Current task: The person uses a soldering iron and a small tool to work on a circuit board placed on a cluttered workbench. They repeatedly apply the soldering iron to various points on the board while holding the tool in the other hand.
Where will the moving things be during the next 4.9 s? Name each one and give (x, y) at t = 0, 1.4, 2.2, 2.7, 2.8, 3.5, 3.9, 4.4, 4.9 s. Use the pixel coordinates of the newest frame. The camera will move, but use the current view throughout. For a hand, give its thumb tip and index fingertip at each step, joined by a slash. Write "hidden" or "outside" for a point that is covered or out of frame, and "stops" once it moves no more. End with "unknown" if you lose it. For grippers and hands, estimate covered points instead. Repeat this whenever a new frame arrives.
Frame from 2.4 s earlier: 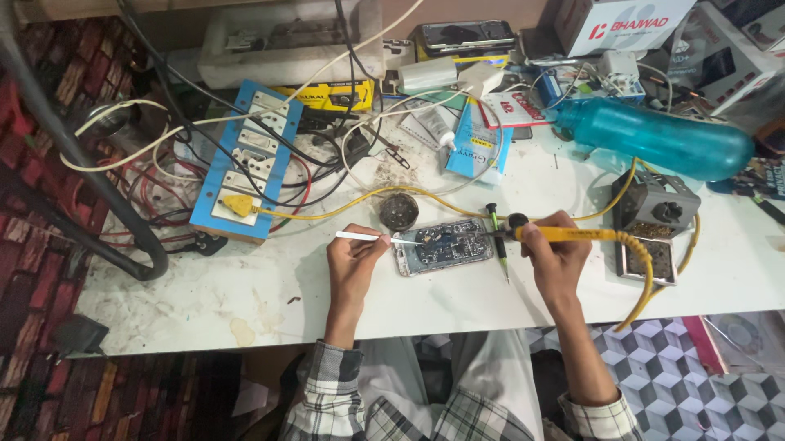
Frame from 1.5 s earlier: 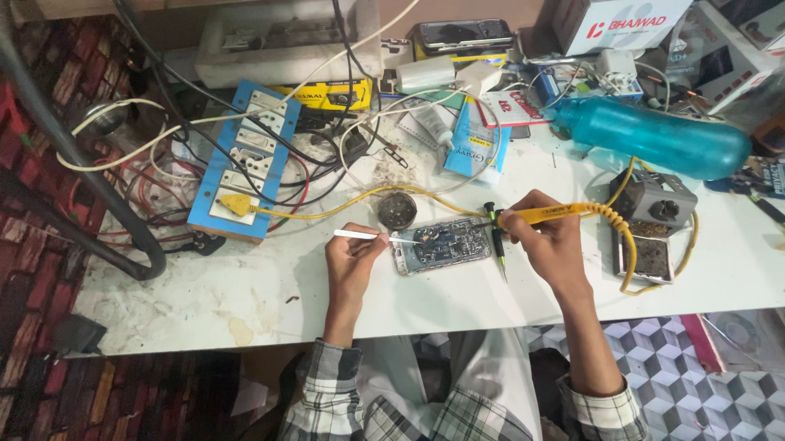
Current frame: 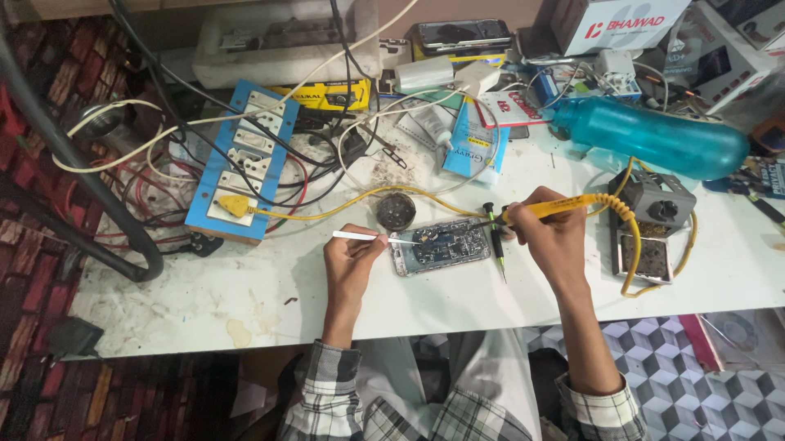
yellow soldering iron: (535, 211) (545, 222) (545, 233) (543, 234) (543, 234) (535, 229) (531, 243) (541, 239) (538, 242)
right hand: (515, 207)/(514, 218) (527, 215)/(530, 221) (526, 223)/(528, 231) (524, 225)/(526, 234) (523, 225)/(526, 235) (509, 221)/(512, 230) (505, 237)/(510, 243) (519, 226)/(521, 238) (515, 228)/(520, 243)

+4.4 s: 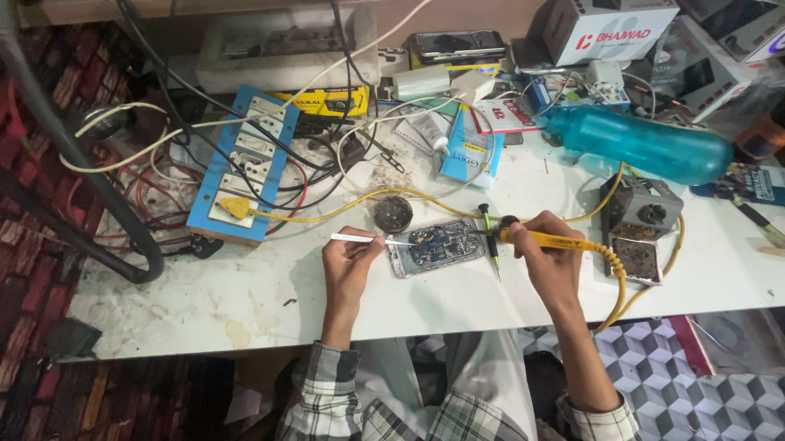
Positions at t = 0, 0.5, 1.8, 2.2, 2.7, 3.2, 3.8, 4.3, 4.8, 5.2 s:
yellow soldering iron: (537, 239) (534, 242) (530, 227) (520, 214) (519, 218) (523, 211) (515, 217) stops
right hand: (516, 227)/(518, 239) (511, 228)/(516, 244) (507, 217)/(511, 235) (496, 208)/(501, 223) (492, 216)/(501, 230) (499, 205)/(501, 222) (486, 218)/(492, 230) (497, 207)/(500, 224) (488, 216)/(493, 229) (494, 211)/(501, 229)

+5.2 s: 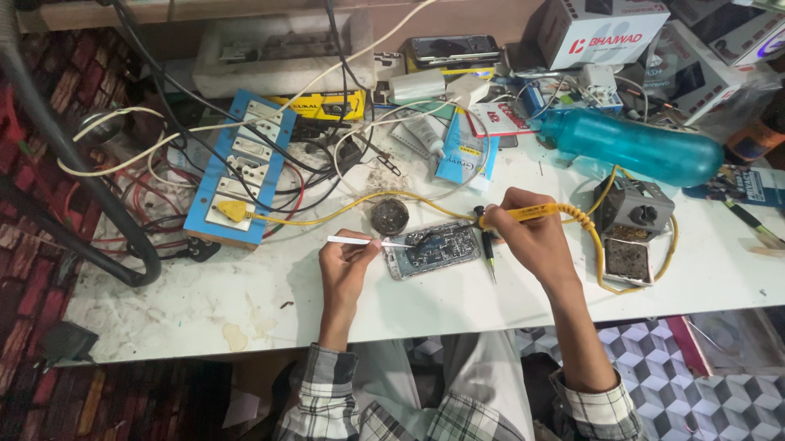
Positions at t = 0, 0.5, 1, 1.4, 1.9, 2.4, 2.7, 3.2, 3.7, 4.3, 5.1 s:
yellow soldering iron: (515, 216) (524, 219) (538, 267) (542, 273) (552, 275) stops
silver tweezers: (367, 241) (367, 240) (369, 240) (369, 239) (369, 236) (374, 225) (378, 213) (386, 212) stops
left hand: (377, 243)/(371, 241) (378, 241)/(372, 238) (381, 242)/(375, 241) (382, 240)/(375, 240) (378, 237)/(373, 234) (381, 221)/(370, 199) (381, 210)/(382, 201) (390, 207)/(387, 203) (394, 209)/(390, 206) (402, 214)/(384, 205) (404, 220)/(387, 204)
right hand: (491, 210)/(498, 228) (501, 214)/(505, 228) (524, 251)/(526, 264) (533, 259)/(533, 269) (551, 264)/(551, 274) stops

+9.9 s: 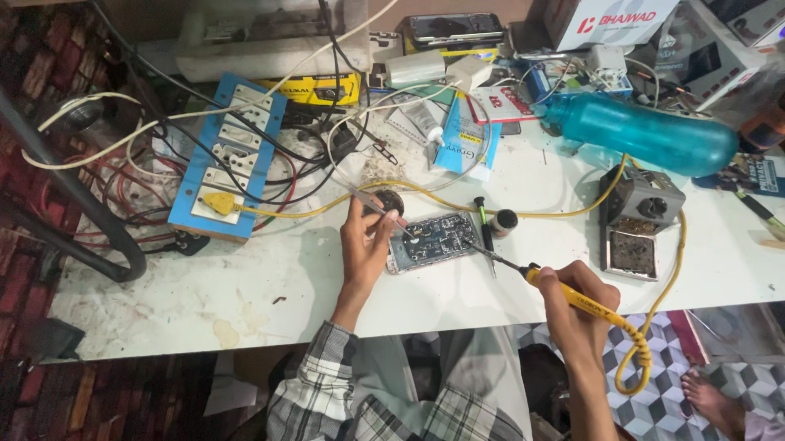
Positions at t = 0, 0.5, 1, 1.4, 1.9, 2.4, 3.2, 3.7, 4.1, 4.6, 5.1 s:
yellow soldering iron: (548, 284) (555, 283) (563, 271) (564, 274) (566, 269) (562, 267) (529, 268) stops
right hand: (548, 273)/(551, 287) (554, 271)/(557, 286) (565, 261)/(566, 280) (566, 262)/(566, 280) (570, 258)/(569, 277) (563, 257)/(564, 276) (519, 253)/(521, 268) stops

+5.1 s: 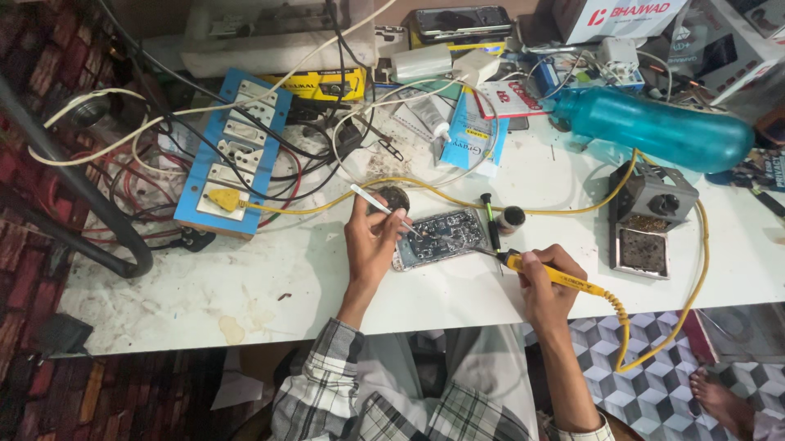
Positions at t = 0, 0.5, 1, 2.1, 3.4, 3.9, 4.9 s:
yellow soldering iron: (540, 271) (541, 270) (543, 271) (557, 292) (555, 262) (553, 263) (549, 266)
right hand: (528, 254)/(529, 269) (530, 254)/(530, 269) (535, 256)/(536, 270) (560, 278)/(558, 291) (552, 254)/(560, 268) (549, 253)/(555, 267) (545, 252)/(551, 270)

